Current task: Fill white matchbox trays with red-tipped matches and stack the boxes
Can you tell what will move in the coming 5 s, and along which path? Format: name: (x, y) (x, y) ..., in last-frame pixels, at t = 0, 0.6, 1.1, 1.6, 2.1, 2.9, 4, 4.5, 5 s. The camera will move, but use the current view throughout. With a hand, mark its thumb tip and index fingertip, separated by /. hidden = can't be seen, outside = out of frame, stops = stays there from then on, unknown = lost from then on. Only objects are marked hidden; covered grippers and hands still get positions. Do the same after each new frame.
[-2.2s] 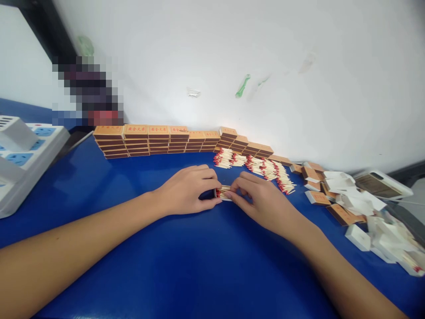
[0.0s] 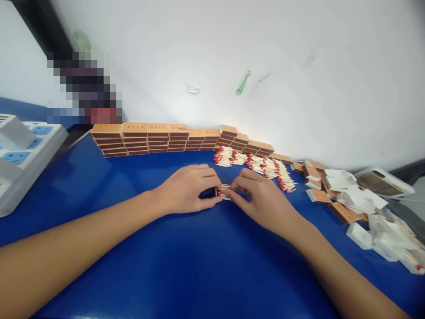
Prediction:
white matchbox tray: (224, 192) (225, 192) (226, 193) (224, 190) (225, 189) (217, 165) (223, 171) (223, 187) hidden
orange matchbox sleeve: (260, 146) (260, 146) (260, 146) (260, 146) (258, 134) (255, 151) (247, 170) (230, 182) (233, 173)
left hand: (222, 197)/(218, 194) (221, 197)/(220, 190) (221, 197)/(219, 192) (219, 200)/(223, 178) (226, 200)/(223, 187) (216, 175)/(211, 168) (224, 181)/(219, 166) (233, 203)/(227, 171) (230, 182)/(235, 163)
right hand: (227, 190)/(233, 196) (231, 190)/(234, 195) (232, 187)/(233, 192) (276, 153)/(277, 162) (251, 131)/(251, 140) (262, 144)/(259, 161) (254, 170)/(252, 178) (246, 181)/(223, 173) (243, 184)/(234, 167)

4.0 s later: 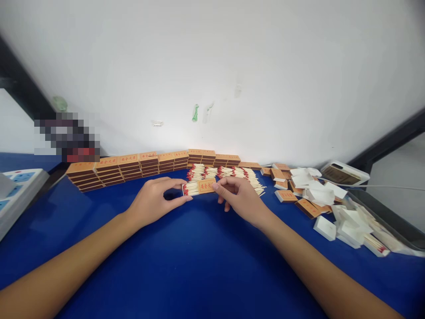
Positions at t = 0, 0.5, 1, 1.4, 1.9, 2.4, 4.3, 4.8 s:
white matchbox tray: (191, 189) (187, 204) hidden hidden hidden hidden hidden hidden
orange matchbox sleeve: (207, 186) (192, 199) (193, 191) (172, 147) (164, 153) hidden hidden hidden
white matchbox tray: hidden hidden hidden hidden hidden hidden (222, 194) (217, 206)
left hand: (191, 198)/(188, 185) (197, 219)/(191, 189) (193, 199)/(194, 182) (173, 150)/(169, 139) (169, 157)/(163, 146) (185, 170)/(183, 171) unknown
right hand: (210, 185)/(216, 192) (202, 196)/(191, 191) (203, 199)/(199, 184) (209, 189)/(210, 182) (211, 187)/(215, 185) (229, 178)/(228, 181) (234, 190)/(238, 194) (227, 201)/(230, 204)

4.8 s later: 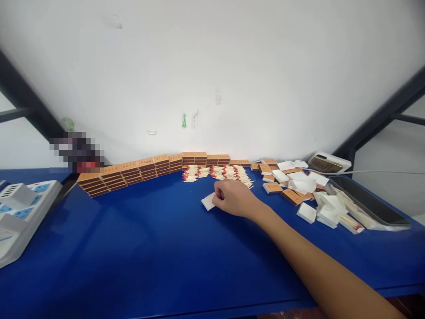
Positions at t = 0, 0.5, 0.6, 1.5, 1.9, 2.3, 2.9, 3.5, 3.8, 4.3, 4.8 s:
small bunch of red-tipped matches: hidden hidden hidden (247, 188) (231, 189) (222, 186) (222, 188) (220, 186) (220, 186) (220, 187) (203, 205)
right hand: (217, 197)/(220, 199) (212, 197)/(219, 202) (211, 198)/(218, 204) (246, 191)/(250, 190) (235, 193)/(239, 193) (227, 187)/(229, 190) (225, 189)/(230, 191) (222, 188)/(224, 191) (225, 187)/(227, 190) (224, 186)/(226, 190) (208, 203)/(209, 205)

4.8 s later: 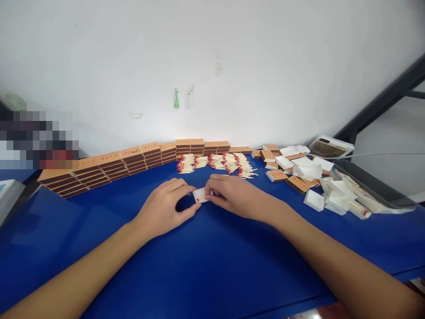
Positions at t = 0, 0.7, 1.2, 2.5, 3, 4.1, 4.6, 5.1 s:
small bunch of red-tipped matches: hidden (222, 176) (223, 175) (218, 178) (211, 181) hidden hidden hidden
right hand: (209, 196)/(210, 198) (228, 174)/(229, 178) (233, 173)/(234, 178) (221, 177)/(226, 180) (215, 180)/(219, 184) (222, 174)/(225, 177) (221, 172)/(223, 175) (216, 176)/(216, 179)

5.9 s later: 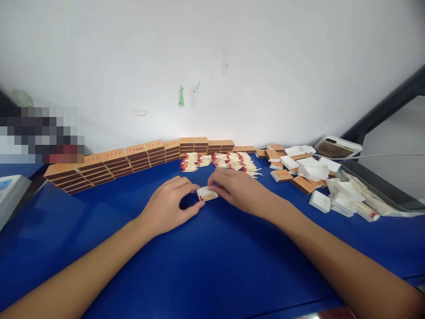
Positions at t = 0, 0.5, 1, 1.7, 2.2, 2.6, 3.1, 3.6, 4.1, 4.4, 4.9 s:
small bunch of red-tipped matches: hidden (224, 169) (222, 171) (208, 190) hidden hidden hidden hidden hidden hidden hidden
small bunch of red-tipped matches: hidden hidden hidden hidden hidden (223, 170) (222, 173) (222, 175) (223, 177) (211, 180) (206, 194)
right hand: (212, 185)/(212, 187) (228, 167)/(227, 170) (226, 170)/(227, 174) (213, 186)/(217, 192) (216, 180)/(216, 182) (226, 167)/(226, 170) (223, 169)/(225, 173) (224, 171)/(225, 175) (224, 174)/(227, 178) (214, 178)/(216, 183) (209, 188)/(210, 191)

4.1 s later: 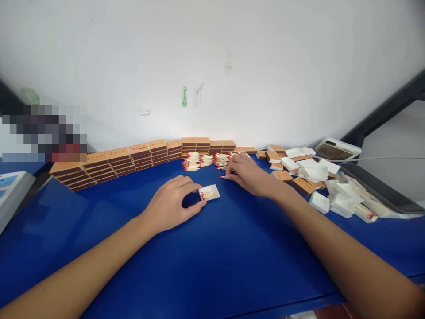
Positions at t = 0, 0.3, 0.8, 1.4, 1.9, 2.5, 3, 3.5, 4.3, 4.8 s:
small bunch of red-tipped matches: (224, 177) (213, 180) (207, 194) hidden hidden hidden hidden hidden hidden hidden
small bunch of red-tipped matches: hidden hidden hidden (222, 170) (222, 172) (221, 173) (221, 172) (215, 177) hidden hidden
right hand: (225, 174)/(228, 178) (216, 177)/(218, 182) (211, 187)/(211, 191) (227, 169)/(227, 171) (227, 170)/(228, 172) (225, 170)/(226, 172) (223, 170)/(225, 172) (220, 175)/(221, 178) (224, 172)/(224, 175) (224, 172)/(225, 176)

